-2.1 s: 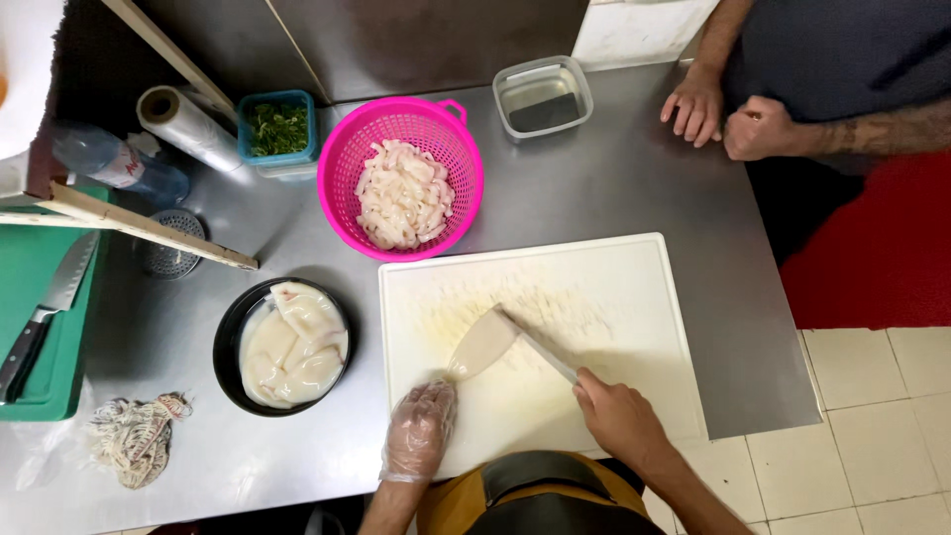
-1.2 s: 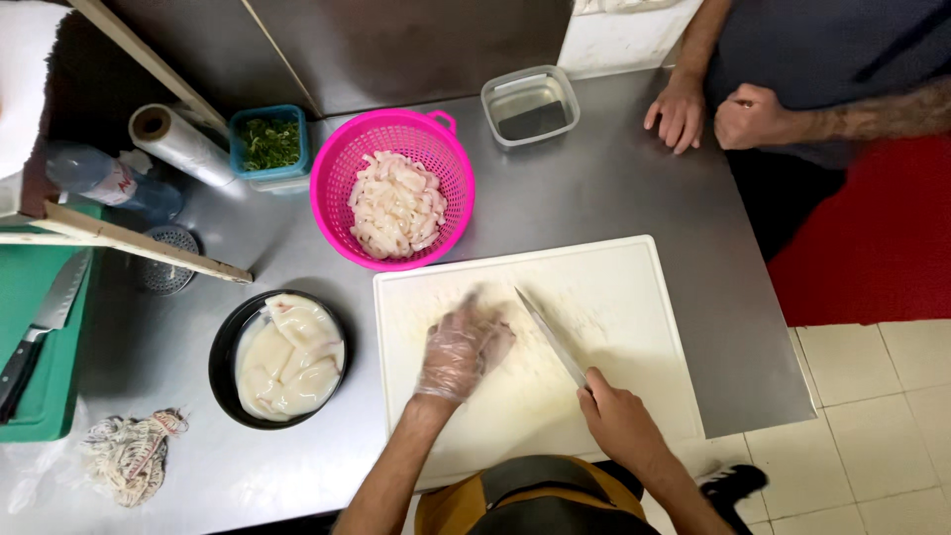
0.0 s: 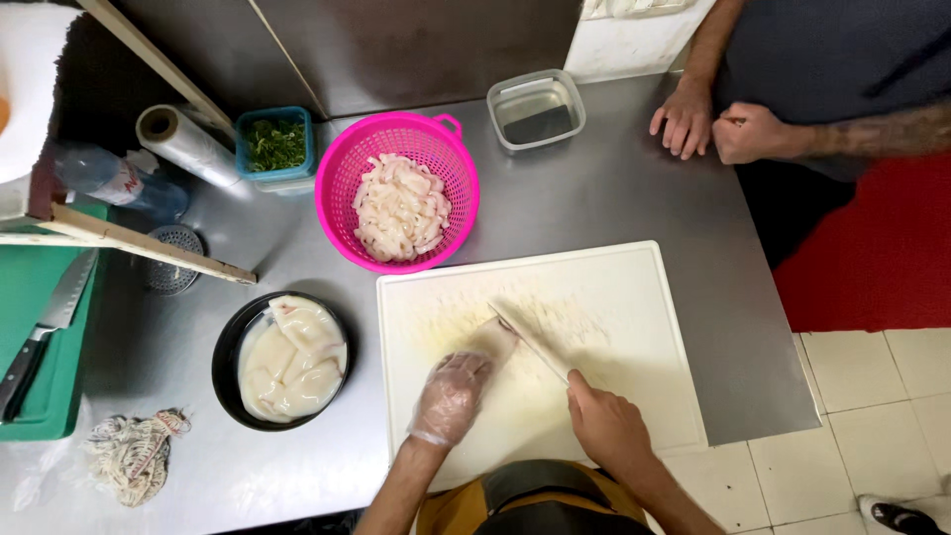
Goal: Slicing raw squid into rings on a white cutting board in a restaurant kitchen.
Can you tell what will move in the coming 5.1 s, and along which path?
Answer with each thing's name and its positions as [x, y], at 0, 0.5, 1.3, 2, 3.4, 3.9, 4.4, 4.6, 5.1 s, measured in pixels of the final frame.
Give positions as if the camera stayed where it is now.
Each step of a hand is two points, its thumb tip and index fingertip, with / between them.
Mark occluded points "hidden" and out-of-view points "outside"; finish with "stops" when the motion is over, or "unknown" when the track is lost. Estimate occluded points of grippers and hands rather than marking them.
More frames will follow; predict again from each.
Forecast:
white-handled chef's knife: [553, 361] [552, 367] [558, 375] [576, 397] [556, 388] [559, 378] [554, 383] [549, 386] [569, 406]
left hand: [472, 379]/[487, 363] [510, 352]/[518, 337] [508, 361]/[513, 351] [506, 363]/[513, 351] [495, 366]/[501, 354] [488, 369]/[495, 360] [493, 370]/[498, 360] stops
right hand: [571, 395]/[576, 397] [579, 396]/[578, 397] [591, 407]/[586, 405] [600, 437]/[604, 429] [586, 427]/[579, 418] [594, 420]/[586, 411] [583, 422]/[581, 419] [577, 423]/[572, 414] [575, 457]/[588, 434]

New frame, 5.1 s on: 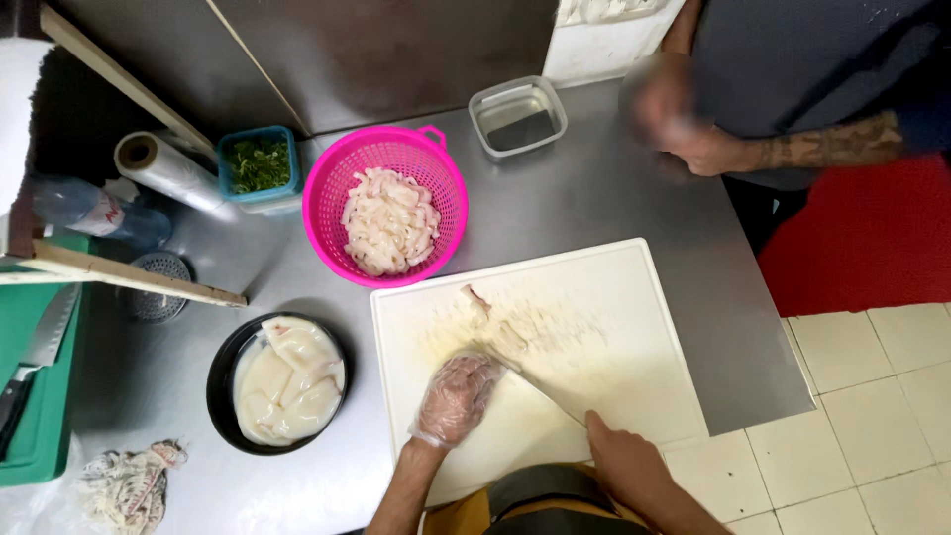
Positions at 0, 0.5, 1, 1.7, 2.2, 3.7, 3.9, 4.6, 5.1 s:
white-handled chef's knife: [568, 410] [543, 397] [565, 420] [529, 397] [534, 410] [540, 422] [532, 424] [533, 429] [549, 445]
left hand: [485, 384]/[498, 364] [483, 390]/[496, 377] [472, 408]/[494, 380] [480, 402]/[494, 385] [470, 404]/[486, 383] [457, 410]/[475, 394] [462, 411]/[480, 394] [455, 415]/[472, 401] [453, 419]/[473, 400]
right hand: [577, 461]/[588, 437] [572, 437]/[566, 426] [587, 464]/[591, 455] [554, 430]/[544, 409] [567, 448]/[556, 435] [562, 458]/[563, 451] [558, 459]/[554, 450] [559, 464]/[555, 456] [567, 472]/[561, 462]

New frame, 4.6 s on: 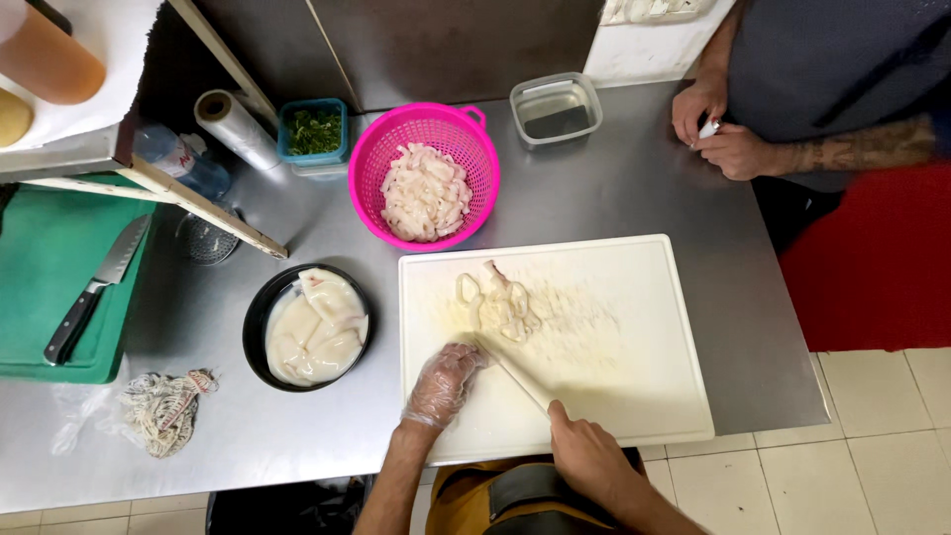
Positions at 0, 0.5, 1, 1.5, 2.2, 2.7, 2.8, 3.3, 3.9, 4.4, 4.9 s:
white-handled chef's knife: [539, 395] [553, 415] [529, 402] [545, 397] [537, 411] [608, 355] stops
bunch of squid rings: [501, 305] [501, 305] [501, 305] [501, 305] [501, 305] [504, 301] [502, 297] [483, 340] [424, 197] hidden hidden
small bunch of squid pieces: hidden hidden hidden hidden hidden hidden hidden [519, 351] [519, 351] [515, 340] [409, 194]
left hand: [467, 373]/[484, 361] [464, 378]/[485, 361] [464, 378]/[483, 365] [460, 380]/[458, 372] [451, 361]/[451, 361] [491, 269]/[490, 257] [509, 271]/[507, 262] [515, 350]/[500, 336] [478, 332]/[466, 323] [525, 329]/[526, 317] [421, 185]/[424, 171]
right hand: [561, 430]/[558, 424] [568, 441]/[563, 433] [548, 434]/[547, 427] [564, 438]/[567, 435] [550, 433]/[549, 419] [600, 381]/[605, 364] [606, 378]/[600, 371] [607, 375]/[601, 377] [605, 368]/[600, 369] stops

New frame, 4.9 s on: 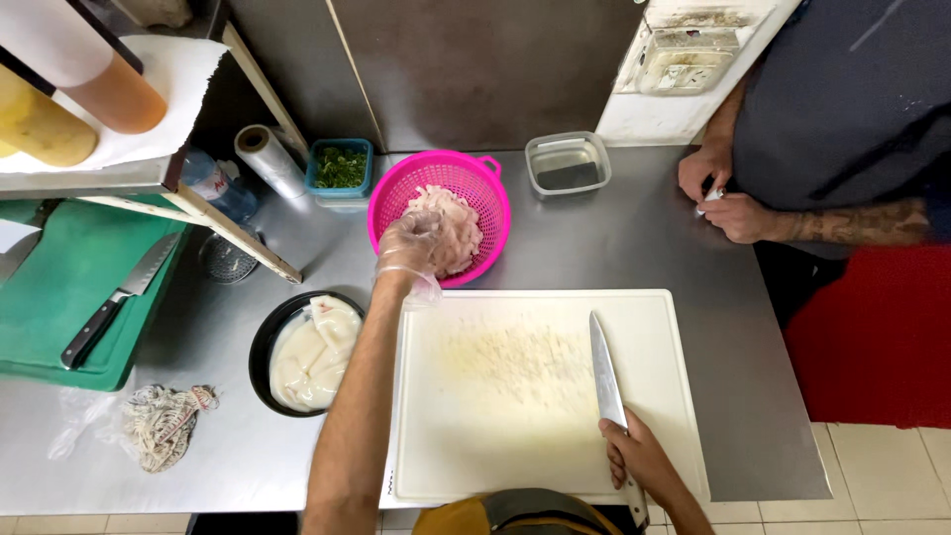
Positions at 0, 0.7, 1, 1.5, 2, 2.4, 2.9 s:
white-handled chef's knife: [611, 404] [738, 400] [627, 380] [525, 363] [604, 367] [581, 369] [571, 376]
raw squid tube: hidden hidden hidden [318, 331] [310, 316] [276, 315] [284, 324]
left hand: [438, 228]/[442, 216] [421, 250]/[422, 227] [341, 288]/[340, 277] [320, 327]/[315, 321] [309, 307]/[300, 304] [266, 305]/[263, 299] [274, 313]/[277, 305]
right hand: [601, 421]/[596, 420] [728, 511]/[719, 480] unknown

